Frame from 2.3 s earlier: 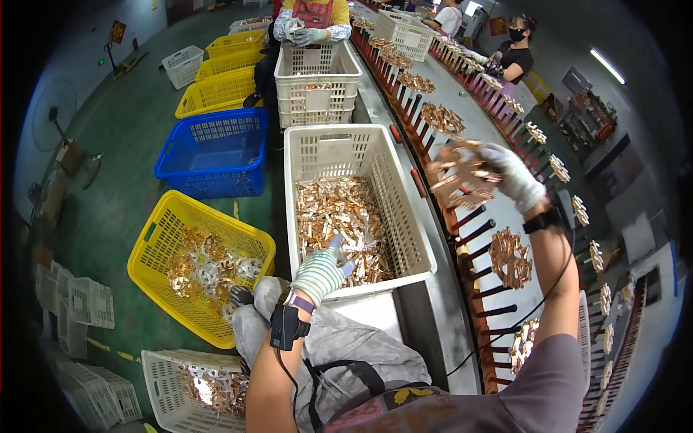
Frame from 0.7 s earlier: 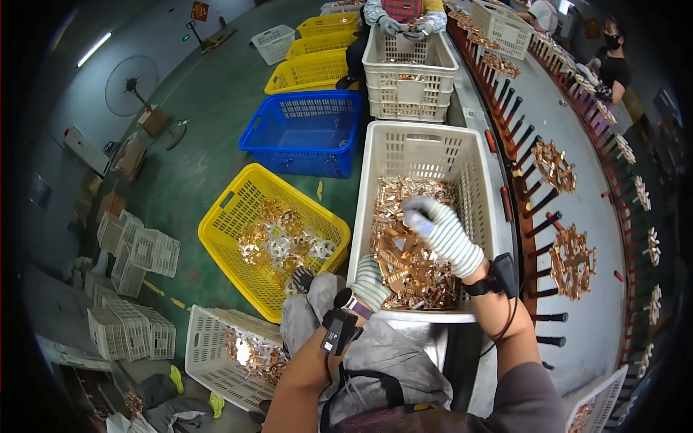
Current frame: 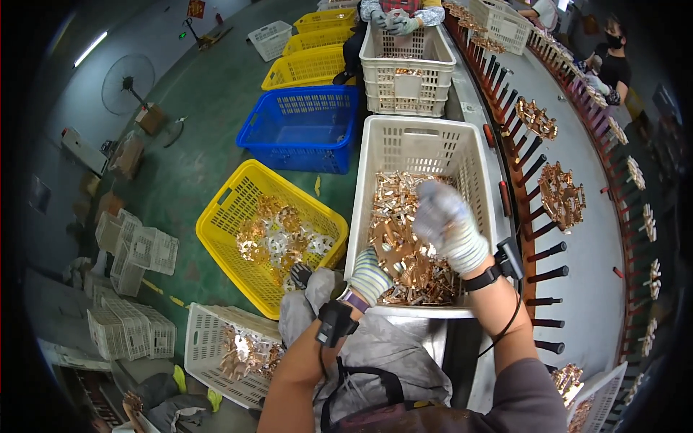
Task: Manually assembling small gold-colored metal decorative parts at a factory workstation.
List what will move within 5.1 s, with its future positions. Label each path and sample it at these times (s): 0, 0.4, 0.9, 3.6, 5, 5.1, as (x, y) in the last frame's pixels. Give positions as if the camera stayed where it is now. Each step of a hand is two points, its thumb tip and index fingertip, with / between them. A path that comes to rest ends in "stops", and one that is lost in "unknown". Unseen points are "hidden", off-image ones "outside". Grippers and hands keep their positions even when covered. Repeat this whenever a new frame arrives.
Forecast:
round disc rack with gold parts: (404, 245) (409, 250) (405, 248) (407, 255) (268, 224) (250, 228)
left hand: (387, 253)/(402, 250) (393, 273)/(389, 271) (379, 254)/(386, 247) (387, 291)/(382, 285) (298, 240)/(304, 236) (292, 241)/(299, 237)
right hand: (441, 195)/(421, 193) (397, 226)/(397, 218) (431, 206)/(429, 207) (412, 214)/(410, 211) (405, 225)/(404, 219) (401, 229)/(400, 223)

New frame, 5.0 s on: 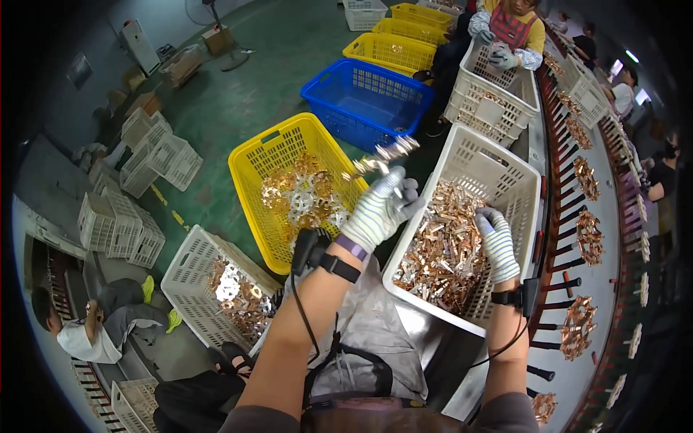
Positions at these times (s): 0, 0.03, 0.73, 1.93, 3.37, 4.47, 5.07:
round disc rack with gold parts: (381, 158) (360, 153) hidden hidden hidden hidden hidden
round disc rack with gold parts: (578, 327) (578, 327) (578, 327) (491, 235) (488, 238) (467, 246) (488, 241)
left hand: (407, 185)/(410, 184) (401, 183)/(406, 184) (457, 258)/(457, 242) (458, 259)/(457, 250) (446, 261)/(441, 253) (448, 267)/(452, 255) (446, 262)/(450, 255)
right hand: (482, 217)/(480, 212) (477, 218)/(475, 214) (577, 244)/(576, 236) (472, 212)/(469, 200) (474, 213)/(471, 213) (512, 200)/(508, 197) (480, 223)/(469, 223)

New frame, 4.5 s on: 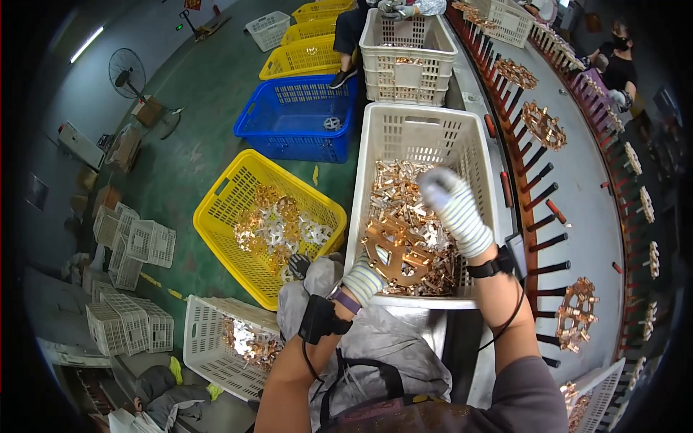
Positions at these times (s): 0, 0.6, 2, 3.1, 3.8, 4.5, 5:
round disc rack with gold parts: (397, 250) (391, 257) (392, 248) (235, 220) hidden hidden hidden
round disc rack with gold parts: hidden hidden hidden (562, 323) (562, 323) (541, 250) (385, 263)
left hand: (401, 268)/(401, 254) (393, 266)/(396, 257) (397, 263)/(397, 258) (327, 230)/(338, 214) (394, 267)/(393, 252) (396, 281)/(391, 253) (383, 276)/(378, 259)
right hand: (420, 187)/(418, 183) (377, 239)/(371, 239) (422, 182)/(417, 182) (394, 211)/(394, 204) (565, 224)/(564, 213) (553, 205)/(541, 196) (351, 227)/(345, 212)

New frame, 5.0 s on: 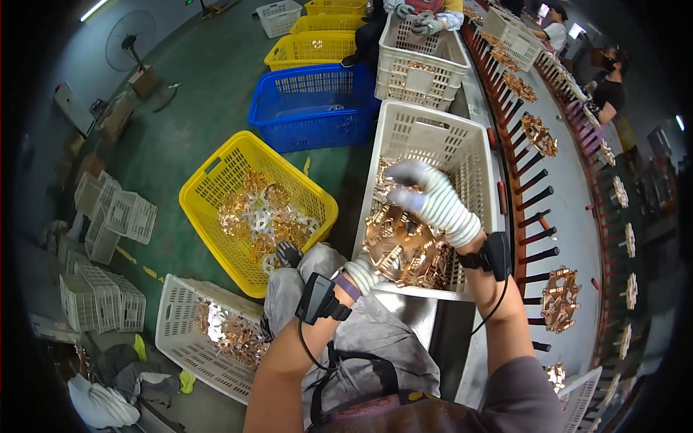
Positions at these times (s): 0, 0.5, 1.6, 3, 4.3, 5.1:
round disc rack with gold parts: (401, 245) (419, 214) (428, 231) (426, 234) (416, 228) (435, 244)
left hand: (399, 257)/(395, 240) (410, 239)/(403, 239) (412, 246)/(409, 237) (413, 246)/(405, 236) (409, 247)/(411, 238) (415, 250)/(407, 245)
right hand: (396, 195)/(389, 181) (437, 179)/(431, 174) (418, 197)/(416, 191) (413, 203)/(409, 198) (465, 160)/(454, 158) (425, 199)/(422, 193)

